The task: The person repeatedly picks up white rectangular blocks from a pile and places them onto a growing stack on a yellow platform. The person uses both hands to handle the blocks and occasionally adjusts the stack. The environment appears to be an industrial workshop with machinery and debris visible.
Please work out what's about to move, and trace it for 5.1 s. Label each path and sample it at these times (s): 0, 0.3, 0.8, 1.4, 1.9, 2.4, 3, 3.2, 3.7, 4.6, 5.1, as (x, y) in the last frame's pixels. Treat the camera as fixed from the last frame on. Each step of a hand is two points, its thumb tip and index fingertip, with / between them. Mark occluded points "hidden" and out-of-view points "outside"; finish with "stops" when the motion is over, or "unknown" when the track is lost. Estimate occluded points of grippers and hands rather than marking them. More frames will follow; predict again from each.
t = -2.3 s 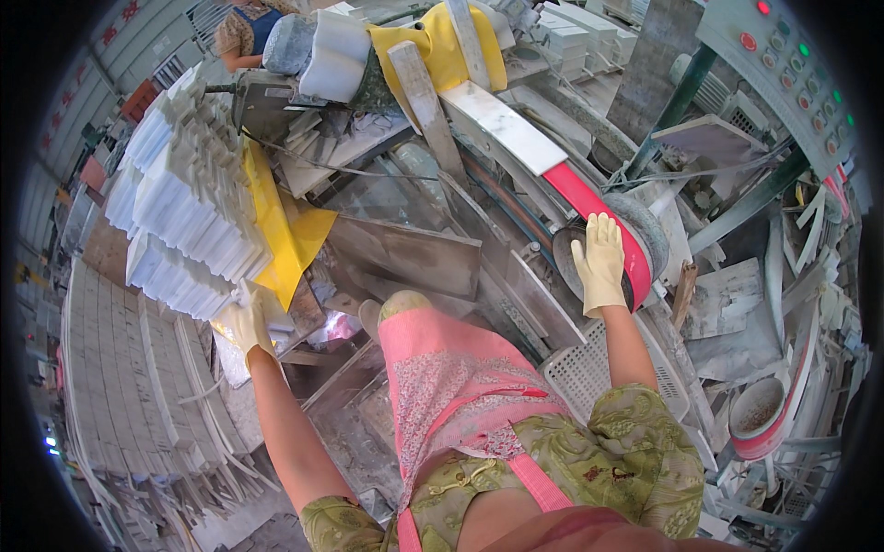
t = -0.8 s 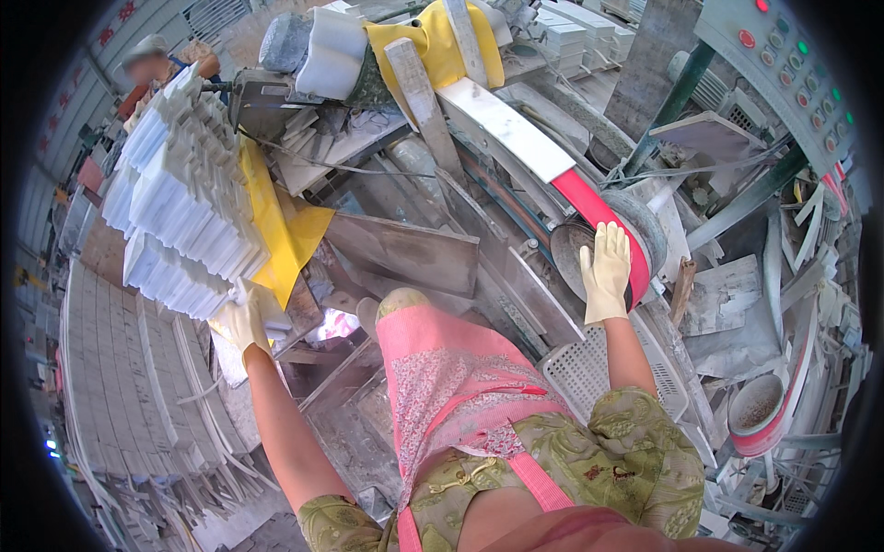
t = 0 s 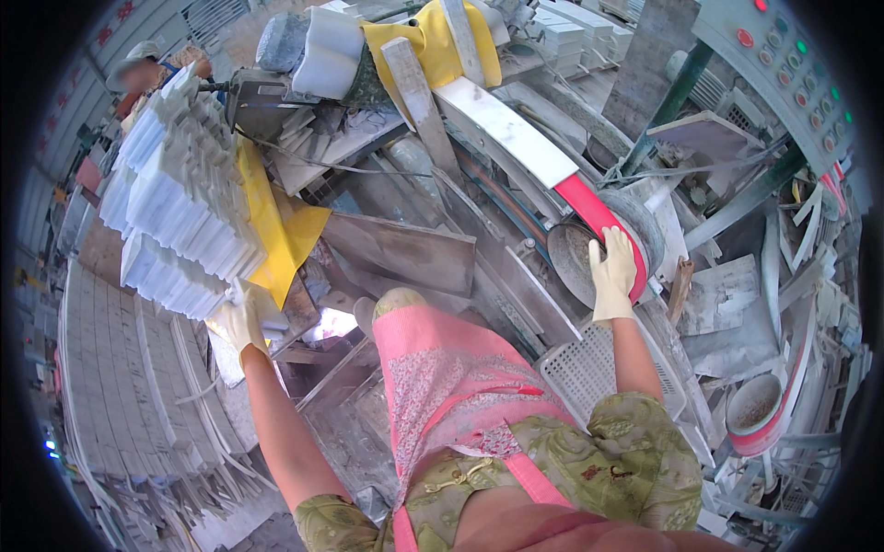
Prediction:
stack of white marble tiles: (265, 312) (265, 314) (261, 313) (258, 316) (248, 305) (251, 301) (256, 308) (255, 309) (254, 313) (260, 301) (259, 306)
white marble tiles: (552, 164) (552, 164) (535, 161) (483, 130) (419, 160) (250, 285) hidden hidden hidden hidden hidden
white marble tiles: hidden hidden hidden hidden hidden (509, 127) (509, 127) (509, 127) (524, 132) (546, 163) (526, 143)
left hand: (248, 291)/(227, 294) (245, 292)/(226, 295) (248, 292)/(233, 296) (249, 298)/(228, 300) (257, 285)/(247, 301) (246, 287)/(230, 291) (248, 300)/(217, 305) (245, 301)/(220, 307) (244, 303)/(219, 321) (255, 282)/(220, 280) (245, 291)/(217, 299)
right hand: (592, 243)/(606, 224) (570, 208)/(570, 175) (549, 184)/(550, 153) (536, 153)/(522, 130) (488, 115)/(491, 121) (241, 288)/(253, 286) (414, 159)/(412, 154) (465, 130)/(471, 119) (468, 130)/(475, 105) (568, 203)/(546, 169) (549, 164)/(548, 140)

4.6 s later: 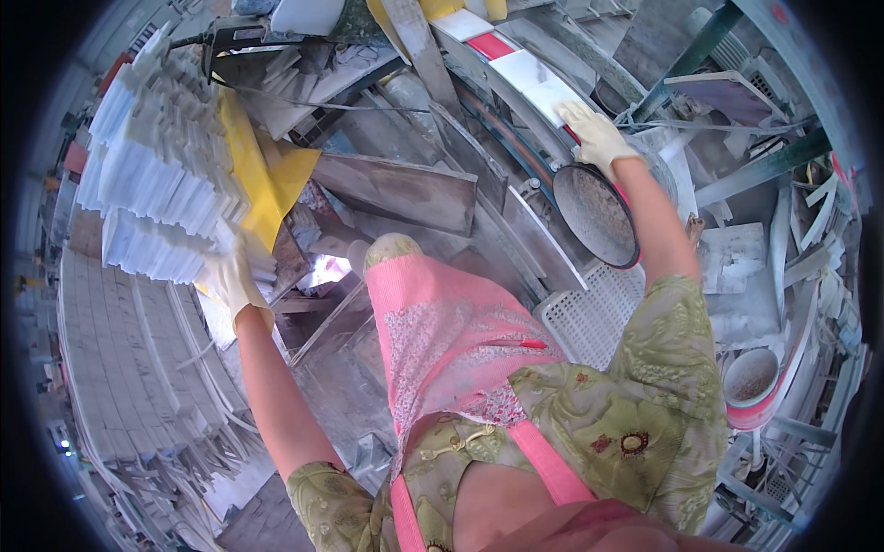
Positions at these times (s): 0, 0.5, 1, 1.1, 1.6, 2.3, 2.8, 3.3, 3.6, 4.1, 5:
stack of white marble tiles: (246, 257) (247, 261) (245, 264) (245, 265) (241, 262) (251, 259) (245, 253) (228, 281) (238, 302) (299, 179) (179, 67)
white marble tiles: (555, 101) (534, 78) (526, 77) (525, 75) (344, 118) (235, 239) hidden hidden hidden hidden hidden
left hand: (239, 237)/(204, 240) (230, 247)/(204, 259) (231, 254)/(202, 265) (233, 254)/(205, 270) (240, 241)/(216, 258) (230, 224)/(224, 249) (268, 234)/(250, 254) (215, 284)/(225, 278) (227, 313)/(236, 310) (269, 194)/(278, 199) (140, 95)/(157, 90)
right hand: (578, 144)/(556, 107) (558, 102)/(559, 77) (539, 83)/(524, 61) (537, 81)/(522, 62) (350, 92)/(352, 96) (246, 256)/(247, 235) (260, 284)/(259, 235) (399, 145)/(398, 127) (450, 121)/(447, 112) (443, 80)/(438, 77) (312, 23)/(309, 26)

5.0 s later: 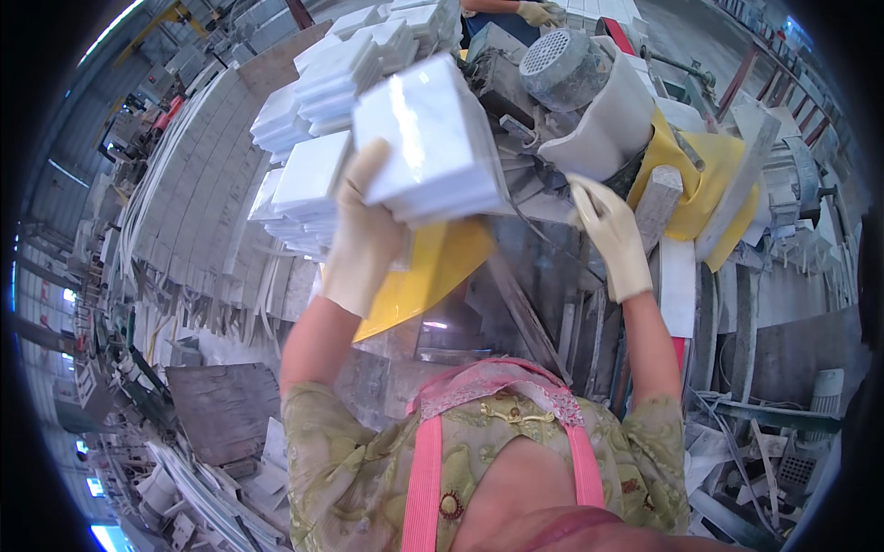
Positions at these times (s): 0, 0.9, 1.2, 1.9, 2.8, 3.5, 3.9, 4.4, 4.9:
stack of white marble tiles: (428, 141) outside outside outside outside outside outside outside hidden
left hand: (369, 148)/(391, 137) outside outside outside outside outside outside outside (474, 3)/outside
right hand: (575, 189)/(572, 179) (472, 134)/(485, 139) (475, 137)/(483, 143) (479, 145)/(489, 155) (480, 148)/(489, 157) (486, 153)/(489, 157) (476, 140)/(493, 152) (476, 139)/(489, 146) (476, 129)/(489, 137)

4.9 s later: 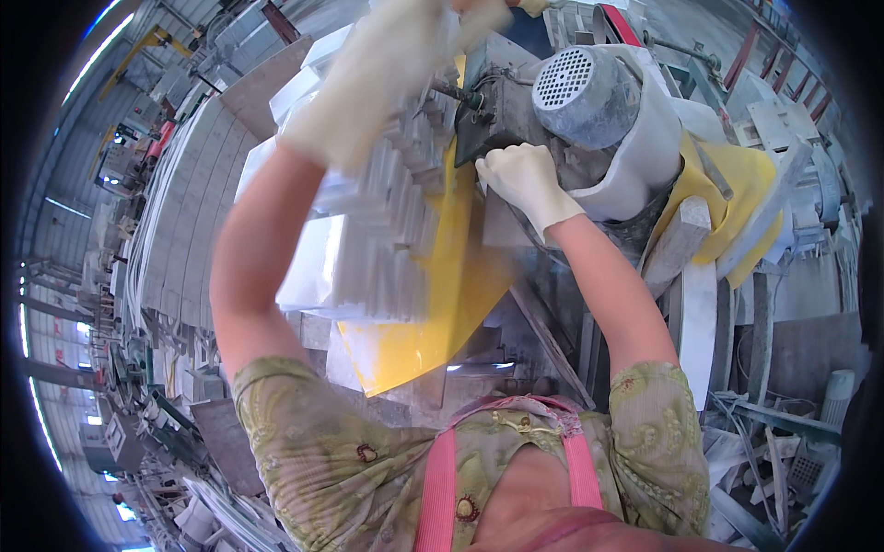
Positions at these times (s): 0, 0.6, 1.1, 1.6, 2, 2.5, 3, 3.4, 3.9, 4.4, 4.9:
small stack of white marble tiles: hidden (693, 398) (693, 398) (693, 398) (686, 386) (686, 395) (694, 384) (690, 371) (695, 364) (627, 365) (376, 348)
left hand: (476, 30)/(480, 12) (535, 412)/(544, 402) (531, 429)/(538, 409) (426, 395)/(431, 381) (473, 366)/(477, 356) (474, 375)/(475, 367) (476, 364)/(474, 356) (474, 363)/(473, 355) (478, 373)/(476, 366) (483, 366)/(485, 352) (393, 326)/(399, 319)
right hand: (486, 164)/(500, 171) (623, 374)/(626, 357) (672, 438)/(701, 421) (679, 444)/(700, 425) (671, 410)/(692, 381) (671, 411)/(690, 388) (680, 398)/(696, 382) (680, 381)/(694, 361) (687, 382)/(702, 354) (625, 372)/(626, 356) (380, 379)/(382, 359)

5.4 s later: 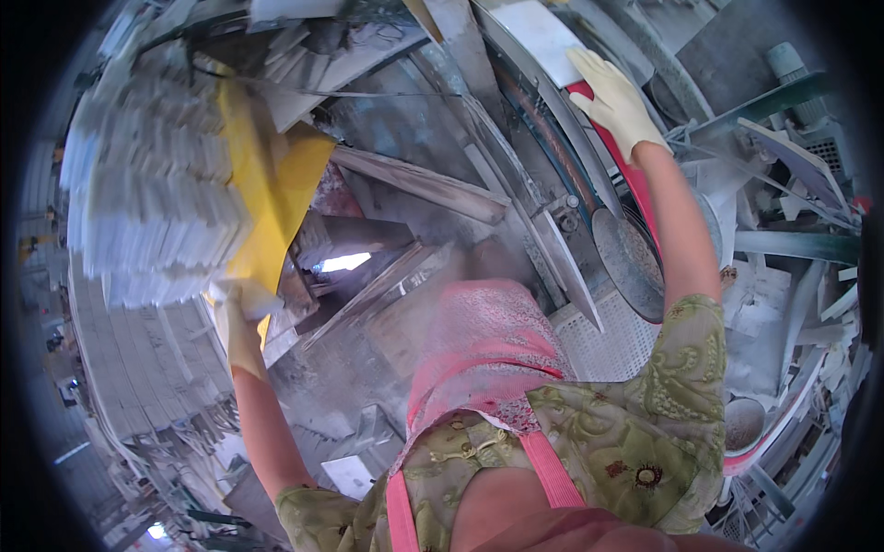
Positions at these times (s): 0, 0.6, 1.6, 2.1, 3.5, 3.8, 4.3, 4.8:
small stack of white marble tiles: (249, 299) (246, 307) (245, 308) (248, 307) (240, 305) (247, 297) (263, 295) (189, 43)
white marble tiles: (561, 63) (537, 19) (557, 53) (566, 58) (237, 279) hidden hidden hidden
left hand: (234, 283)/(235, 278) (242, 299)/(235, 293) (243, 295)/(236, 291) (239, 295)/(234, 291) (228, 281)/(257, 296) (251, 273)/(265, 289) (251, 295)/(264, 295) (154, 65)/(182, 55)
right hand: (576, 89)/(571, 52) (558, 72)/(557, 46) (556, 64)/(537, 37) (568, 98)/(549, 50) (240, 288)/(241, 264) (261, 306)/(249, 271) (423, 135)/(412, 108) (569, 94)/(567, 74)

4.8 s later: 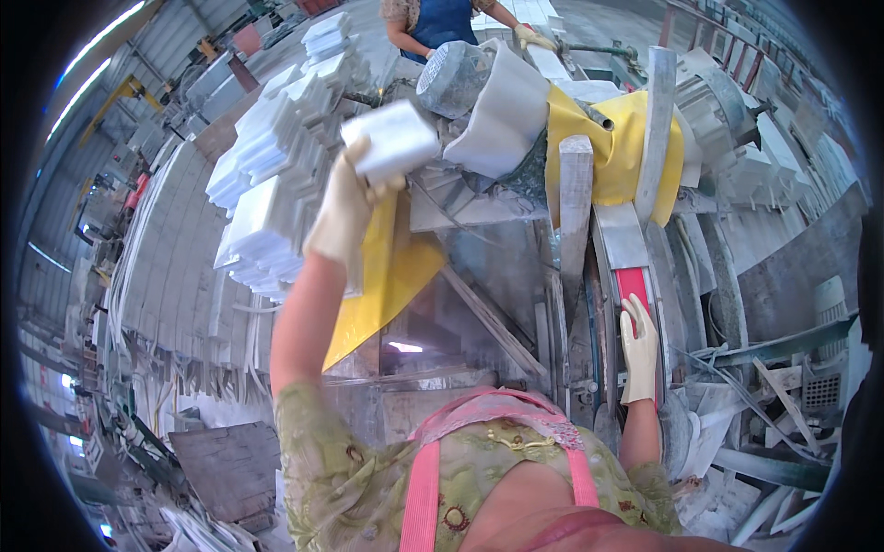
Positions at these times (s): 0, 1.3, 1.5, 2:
small stack of white marble tiles: (392, 141) (397, 33) (405, 34) (432, 26)
left hand: (361, 139)/(382, 142) (386, 18)/(397, 27) (394, 22)/(402, 30) outside

